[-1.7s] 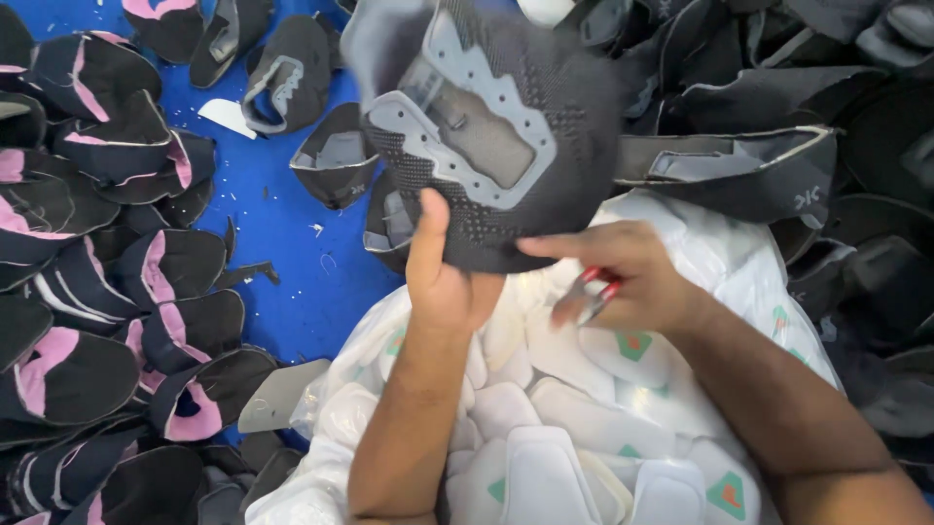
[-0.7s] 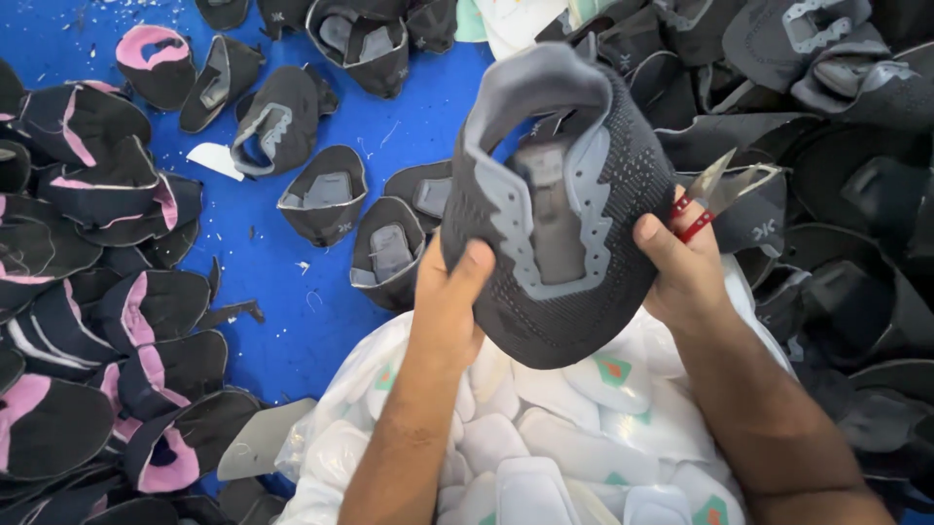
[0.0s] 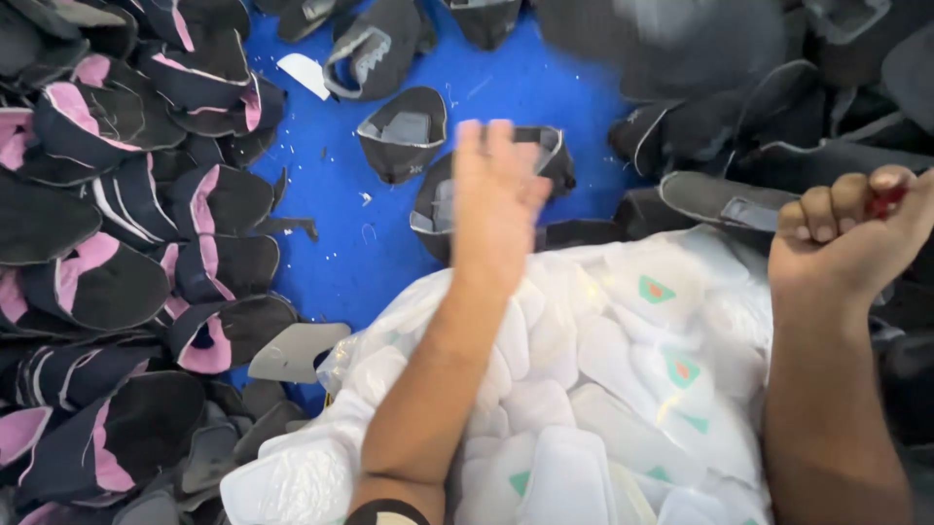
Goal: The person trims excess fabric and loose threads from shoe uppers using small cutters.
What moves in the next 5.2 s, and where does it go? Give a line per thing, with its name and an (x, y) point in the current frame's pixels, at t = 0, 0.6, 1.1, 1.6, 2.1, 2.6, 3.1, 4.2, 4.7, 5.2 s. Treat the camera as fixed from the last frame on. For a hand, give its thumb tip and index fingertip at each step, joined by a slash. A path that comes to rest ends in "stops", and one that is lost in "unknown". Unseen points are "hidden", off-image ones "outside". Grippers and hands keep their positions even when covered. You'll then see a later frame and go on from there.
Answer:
red-handled thread snips: (884, 198) (826, 198) (601, 255) (566, 260) (579, 242) (624, 187) (728, 179) (647, 206) (598, 197) (617, 180)
black and grey knit shoe upper: (433, 209) (433, 209) (433, 209) (436, 193) (426, 181) (507, 110) (709, 139) (437, 72) (485, 111) (515, 113)
black and grey knit shoe upper: (547, 157) (547, 157) (547, 157) (547, 157) (547, 157) (576, 114) hidden (564, 173) stops
left hand: (502, 172)/(486, 157) (677, 288)/(689, 247) (512, 192)/(516, 182) (467, 189)/(461, 186) (465, 233)/(447, 223) (463, 80)/(458, 45) (658, 205)/(619, 71) (445, 160)/(462, 131) (462, 156)/(491, 135) (461, 153)/(514, 126)
right hand: outside/(860, 214) (876, 169)/(819, 203) (596, 254)/(580, 252) (573, 271)/(554, 254) (567, 249)/(547, 240) (588, 194)/(581, 162) (677, 163)/(686, 173) (682, 187)/(629, 190) (592, 213)/(587, 212) (614, 203)/(608, 209)

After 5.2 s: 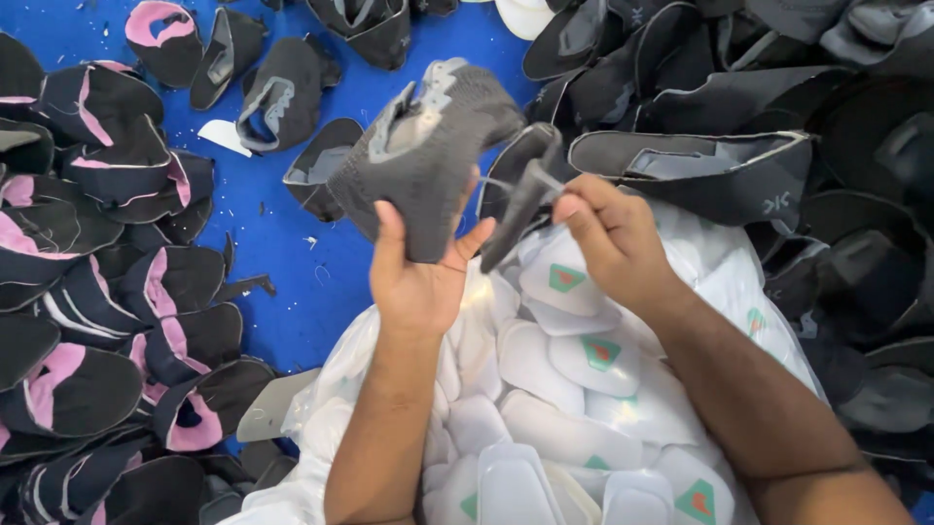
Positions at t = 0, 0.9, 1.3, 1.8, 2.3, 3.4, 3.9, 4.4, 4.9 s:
red-handled thread snips: (556, 187) (592, 188) (608, 189) (643, 198) (549, 204) (562, 204) (549, 226) (587, 204) (554, 219)
black and grey knit shoe upper: (423, 153) (505, 184) (442, 160) (498, 154) (428, 146) (448, 149) (479, 130) (471, 139) (493, 151)
left hand: (381, 205)/(431, 162) (435, 239)/(492, 198) (495, 248)/(499, 215) (430, 223)/(456, 182) (427, 221)/(425, 187) (426, 210)/(428, 177) (500, 232)/(485, 194) (479, 230)/(452, 184) (500, 233)/(485, 195)
right hand: (558, 212)/(556, 217) (554, 234)/(552, 228) (625, 180)/(583, 219) (593, 214)/(576, 171) (545, 224)/(564, 211) (558, 226)/(565, 230) (537, 243)/(565, 231) (580, 227)/(584, 236) (541, 241)/(568, 234)

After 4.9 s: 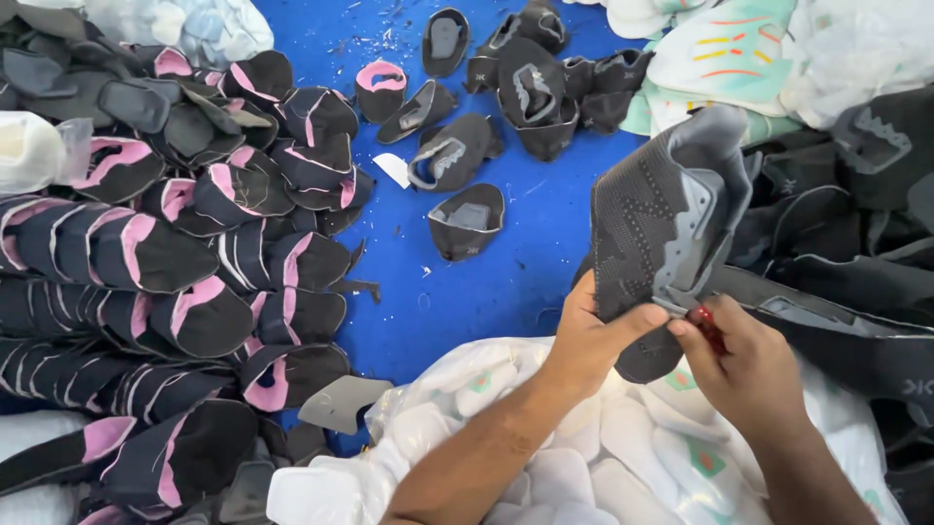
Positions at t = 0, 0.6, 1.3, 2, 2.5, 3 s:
red-handled thread snips: (692, 312) (686, 293) (810, 304) (826, 301) (822, 299) (697, 348)
black and grey knit shoe upper: (668, 238) (649, 216) (654, 223) (741, 215) (727, 225) (611, 223)
left hand: (651, 304)/(646, 270) (642, 306)/(632, 255) (618, 293)/(612, 237) (668, 292)/(636, 231) (633, 256)/(591, 207) (598, 284)/(618, 268)
right hand: (674, 326)/(700, 329) (672, 309)/(699, 312) (835, 304)/(775, 309) (744, 295)/(757, 255) (744, 287)/(754, 251) (666, 344)/(648, 323)

